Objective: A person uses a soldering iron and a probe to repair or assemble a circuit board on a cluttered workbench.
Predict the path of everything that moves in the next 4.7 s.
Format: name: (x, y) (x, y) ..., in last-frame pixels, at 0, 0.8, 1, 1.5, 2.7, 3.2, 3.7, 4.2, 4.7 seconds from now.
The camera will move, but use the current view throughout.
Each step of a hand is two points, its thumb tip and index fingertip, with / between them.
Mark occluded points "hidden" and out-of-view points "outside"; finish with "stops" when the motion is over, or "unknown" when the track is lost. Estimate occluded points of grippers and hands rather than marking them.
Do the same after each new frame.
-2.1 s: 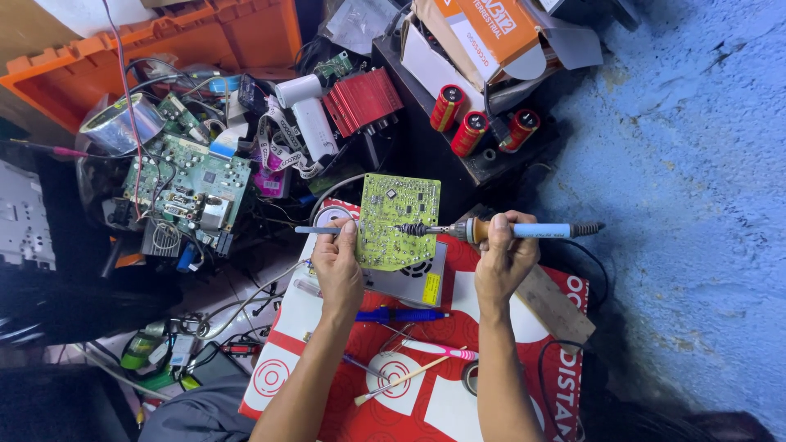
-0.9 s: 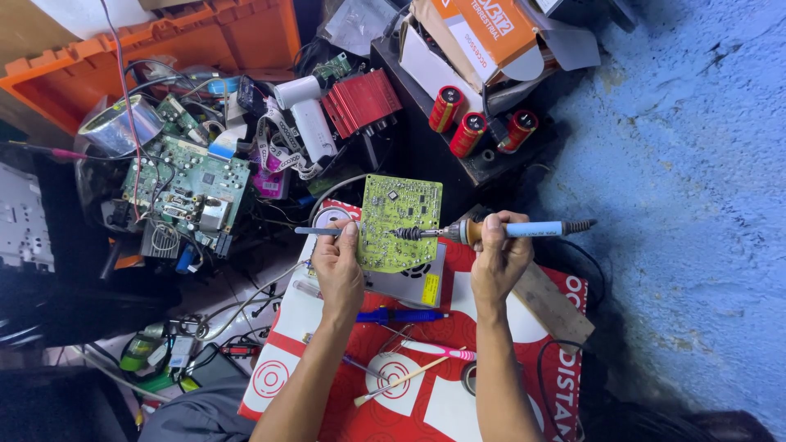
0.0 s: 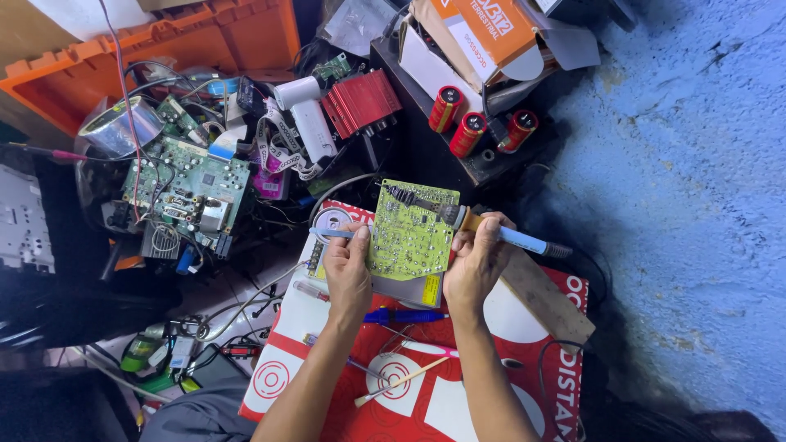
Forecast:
yellow-green circuit board: (414, 230) (416, 232) (415, 230) (409, 232) (401, 230) (402, 230) (400, 230) (394, 222) (383, 242)
soldering iron with blue handle: (478, 222) (482, 229) (483, 227) (477, 227) (506, 236) (499, 237) (497, 236) (503, 238) (499, 247)
metal tweezers: (339, 233) (343, 234) (341, 232) (335, 232) (328, 230) (327, 231) (326, 230) (316, 226) (300, 252)
left hand: (364, 228)/(365, 227) (369, 228)/(371, 228) (367, 229)/(370, 226) (361, 227)/(363, 221) (356, 226)/(356, 218) (358, 225)/(357, 216) (356, 226)/(355, 218) (343, 220)/(344, 215) (328, 247)/(328, 240)
right hand: (492, 221)/(486, 223) (499, 226)/(491, 222) (497, 225)/(485, 219) (494, 226)/(479, 221) (521, 227)/(504, 232) (509, 222)/(493, 231) (506, 223)/(490, 231) (513, 225)/(498, 233) (513, 235)/(498, 244)

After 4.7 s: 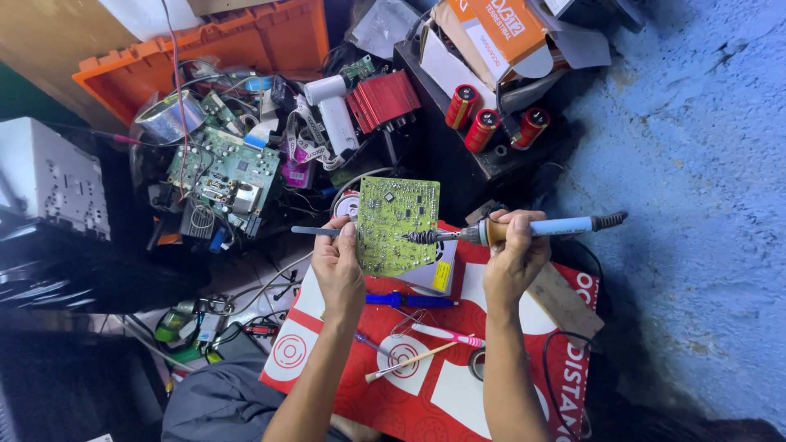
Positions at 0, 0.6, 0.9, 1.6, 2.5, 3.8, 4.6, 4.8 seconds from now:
yellow-green circuit board: (398, 226) (398, 238) (397, 238) (393, 237) (392, 240) (392, 224) (390, 239) (387, 244)
metal tweezers: (322, 231) (319, 247) (318, 246) (318, 247) (318, 249) (320, 231) (316, 248) (313, 252)
left hand: (347, 228)/(347, 221) (346, 240)/(346, 233) (350, 239)/(348, 232) (341, 244)/(339, 238) (342, 245)/(341, 240) (347, 227)/(345, 222) (337, 245)/(338, 240) (338, 249)/(338, 243)

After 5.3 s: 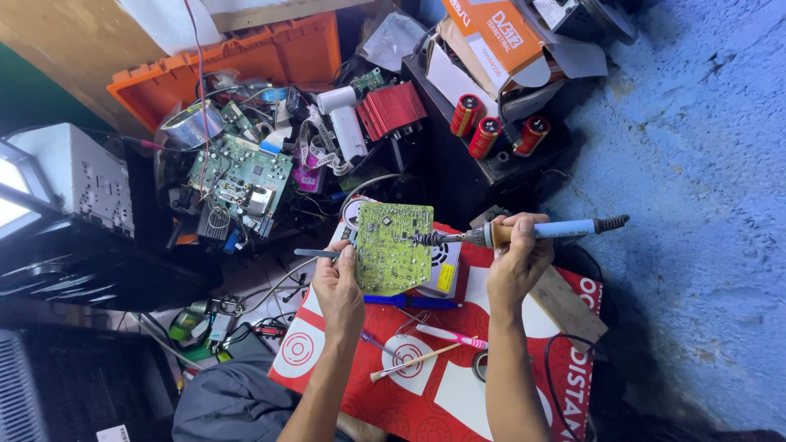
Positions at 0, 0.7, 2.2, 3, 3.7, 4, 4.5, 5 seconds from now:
yellow-green circuit board: (394, 247) (396, 247) (406, 215) (418, 216) (441, 222) (447, 223) (439, 223) (431, 215)
soldering iron with blue handle: (510, 232) (512, 232) (523, 226) (508, 219) (504, 218) (512, 215) (503, 212) (494, 198)
metal tweezers: (323, 254) (325, 253) (336, 217) (350, 214) (374, 221) (380, 220) (375, 216) (369, 214)
left hand: (351, 251)/(350, 247) (352, 251)/(351, 247) (362, 217)/(362, 212) (376, 212)/(377, 209) (396, 221)/(397, 219) (405, 220)/(407, 220) (400, 217)/(404, 217) (391, 212)/(395, 214)
right hand: (521, 221)/(506, 230) (524, 221)/(509, 231) (537, 215)/(517, 221) (526, 220)/(515, 213) (521, 222)/(509, 215) (529, 214)/(517, 210) (524, 210)/(507, 204) (513, 193)/(495, 190)

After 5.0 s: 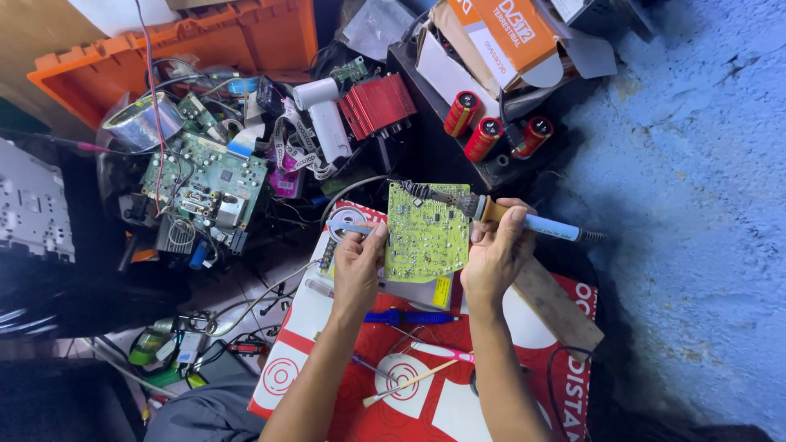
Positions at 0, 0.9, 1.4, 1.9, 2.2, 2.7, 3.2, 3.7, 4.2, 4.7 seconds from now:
yellow-green circuit board: (427, 231) (424, 230) (416, 225) (418, 222) (417, 222) (447, 240) (451, 242) (433, 227) (420, 219) (408, 214)
soldering iron with blue handle: (499, 212) (499, 212) (525, 224) (538, 228) (540, 229) (545, 227) (543, 226) (547, 227) (534, 201) (498, 196)
metal tweezers: (357, 228) (352, 228) (343, 231) (345, 231) (344, 232) (374, 238) (377, 238) (354, 236) (342, 239) (331, 236)
left hand: (383, 226)/(386, 228) (384, 232)/(382, 228) (377, 231)/(373, 226) (379, 230)/(375, 226) (378, 232)/(375, 228) (402, 240)/(400, 236) (405, 243)/(404, 238) (393, 236)/(392, 231) (380, 235)/(376, 229) (369, 231)/(365, 225)
right hand: (520, 209)/(499, 203) (521, 206)/(499, 202) (552, 213)/(533, 214) (554, 216)/(536, 225) (558, 217)/(541, 225) (571, 226)/(548, 223) (567, 224)/(544, 219) (580, 226)/(551, 223) (554, 211)/(546, 194) (510, 207)/(512, 191)

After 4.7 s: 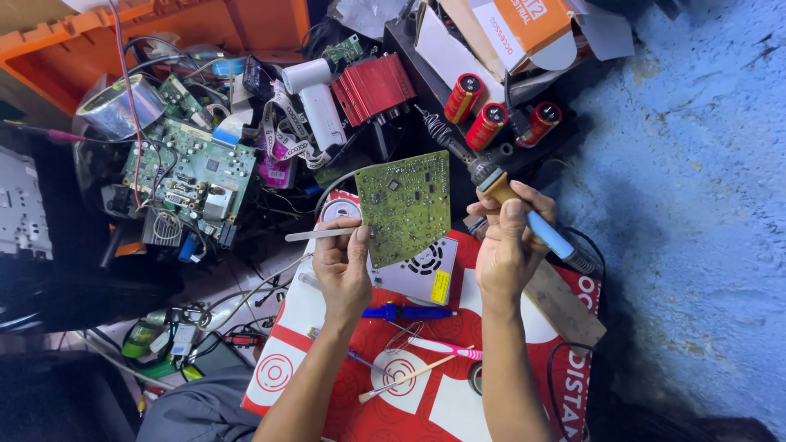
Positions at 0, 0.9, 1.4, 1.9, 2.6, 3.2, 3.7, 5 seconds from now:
yellow-green circuit board: (405, 209) (403, 215) (394, 215) (415, 222) (446, 226) (447, 236) (441, 228) (410, 221)
soldering iron with blue handle: (502, 192) (488, 185) (481, 185) (472, 182) (471, 179) (478, 174) (474, 175) (495, 180)
metal tweezers: (323, 233) (320, 230) (312, 231) (326, 241) (378, 301) (398, 293) (360, 300) (328, 228)
left hand: (364, 227)/(360, 221) (358, 229)/(353, 225) (348, 228)/(344, 224) (368, 238)/(365, 233) (398, 266)/(410, 265) (405, 278)/(418, 268) (394, 261)/(402, 261) (362, 226)/(359, 221)
right hand: (515, 203)/(517, 185) (493, 201)/(496, 176) (483, 198)/(485, 175) (481, 191)/(474, 178) (512, 192)/(479, 183) (519, 195)/(490, 187) (524, 200)/(484, 183) (520, 200)/(501, 178)

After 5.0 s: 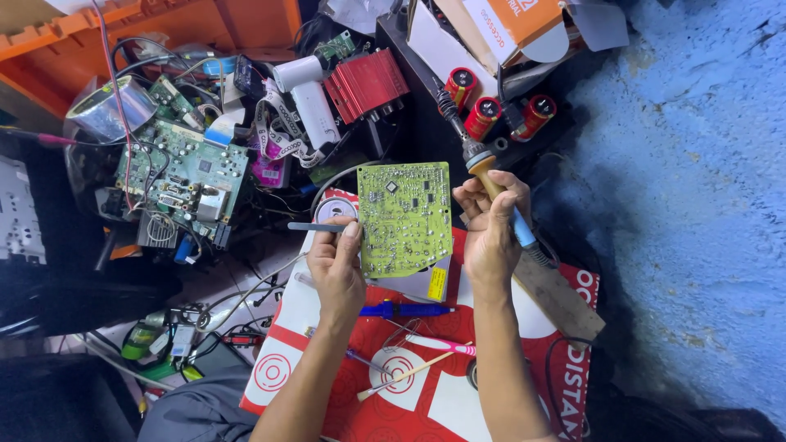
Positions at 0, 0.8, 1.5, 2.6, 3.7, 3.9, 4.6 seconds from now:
soldering iron with blue handle: (489, 176) (494, 176) (487, 181) (481, 186) (474, 190) (472, 190) (481, 191)
right hand: (514, 196)/(495, 174) (522, 200)/(500, 177) (517, 209)/(494, 182) (515, 211)/(487, 185) (510, 217)/(479, 188) (510, 216)/(479, 188) (497, 200)/(488, 186)

